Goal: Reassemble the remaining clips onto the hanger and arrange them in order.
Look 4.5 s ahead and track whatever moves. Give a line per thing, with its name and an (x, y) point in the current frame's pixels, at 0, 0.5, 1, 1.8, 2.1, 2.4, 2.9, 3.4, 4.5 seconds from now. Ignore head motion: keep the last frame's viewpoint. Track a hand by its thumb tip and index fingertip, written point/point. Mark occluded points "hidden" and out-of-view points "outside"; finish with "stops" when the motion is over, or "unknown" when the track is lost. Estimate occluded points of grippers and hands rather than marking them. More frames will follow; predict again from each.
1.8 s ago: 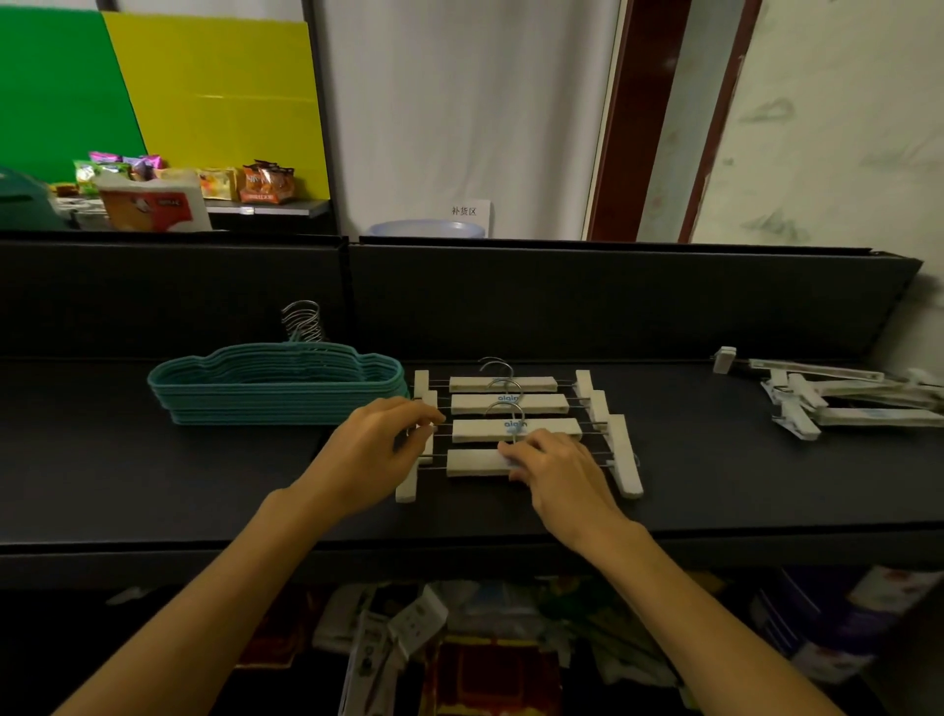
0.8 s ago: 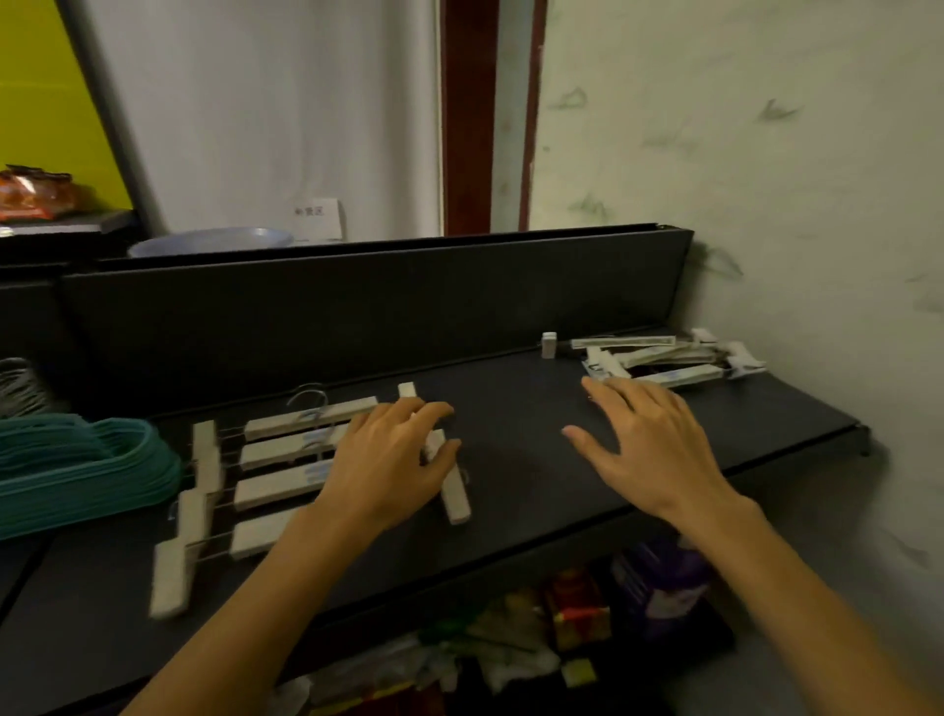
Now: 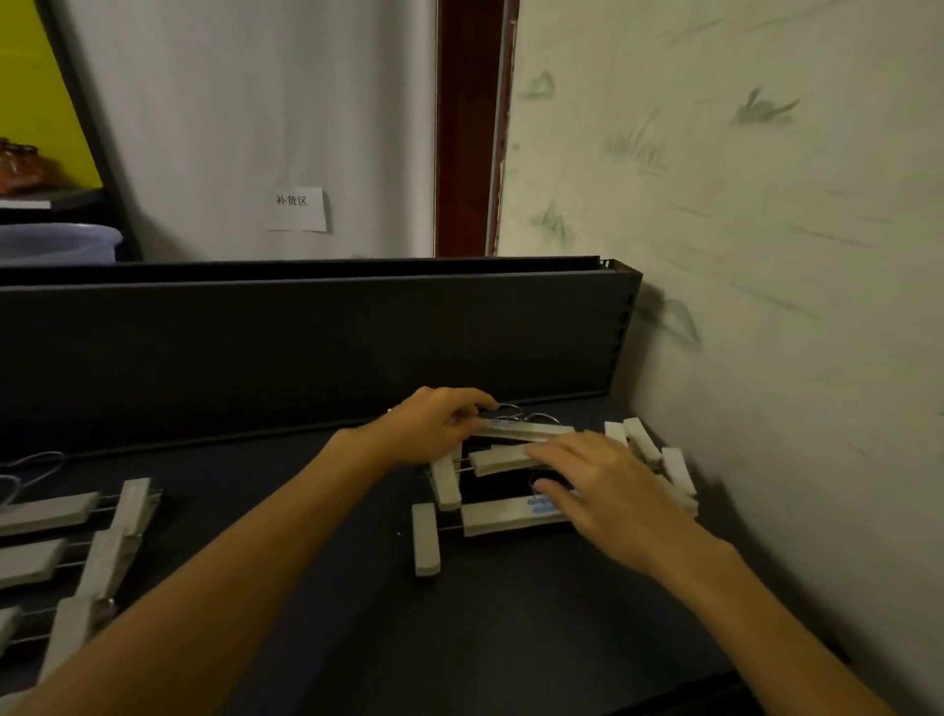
white clip hanger: (509, 430) (538, 430) (544, 393) (367, 413) (338, 458) (339, 461) (331, 466) stops
white clip hanger: (538, 455) (564, 454) (588, 454) (598, 411) (611, 404) (568, 410) (573, 456) (234, 601) (307, 534)
left hand: (483, 422)/(497, 404) (519, 431)/(535, 419) (525, 398)/(545, 379) (338, 439)/(360, 393) (308, 483)/(333, 433) (305, 483)/(333, 437) (313, 500)/(321, 449) outside/(15, 542) (293, 488)/(310, 447)
right hand: (535, 487)/(521, 442) (543, 476)/(522, 440) (566, 465)/(536, 441) (566, 434)/(527, 386) (590, 438)/(544, 393) (552, 440)/(504, 392) (551, 473)/(507, 422) (196, 616)/(121, 554) (485, 491)/(480, 446)

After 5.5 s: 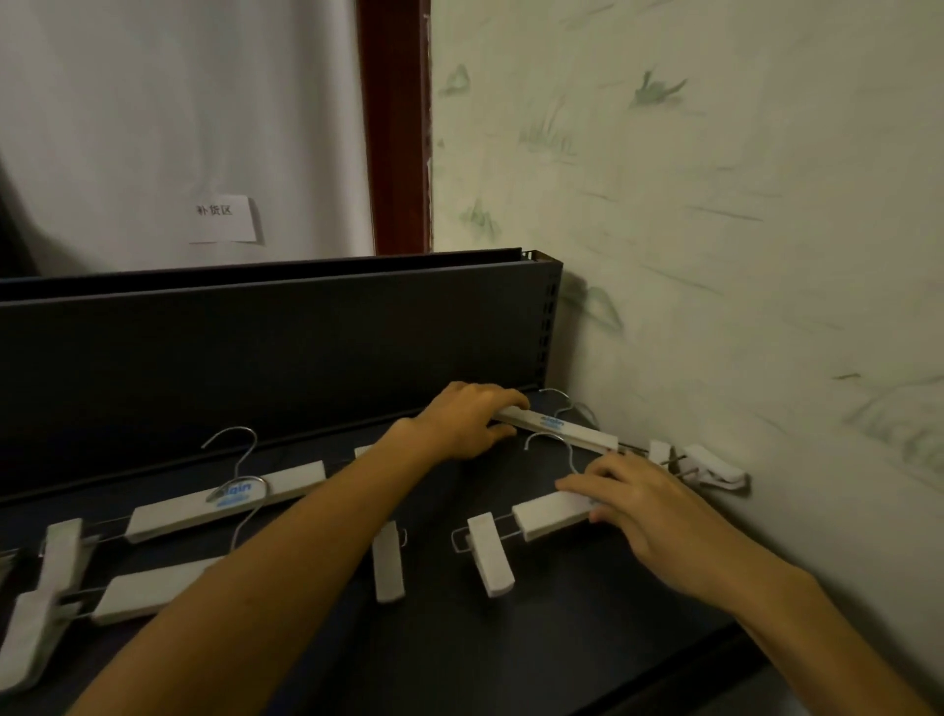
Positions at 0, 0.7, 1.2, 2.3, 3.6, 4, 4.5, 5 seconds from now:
white clip hanger: (584, 502) (584, 490) (351, 585) (193, 632) (221, 609) stops
white clip hanger: (550, 425) (541, 362) (211, 412) outside outside outside outside outside
left hand: (512, 429)/(528, 404) (511, 369)/(551, 343) (226, 430)/(266, 368) outside outside outside outside/(217, 662) outside/(163, 632)
right hand: (584, 505)/(544, 464) (589, 491)/(542, 451) (364, 576)/(307, 516) (197, 648)/(159, 584) (211, 652)/(197, 555) (523, 617)/(479, 529) (471, 592)/(441, 525) (360, 575)/(346, 507)

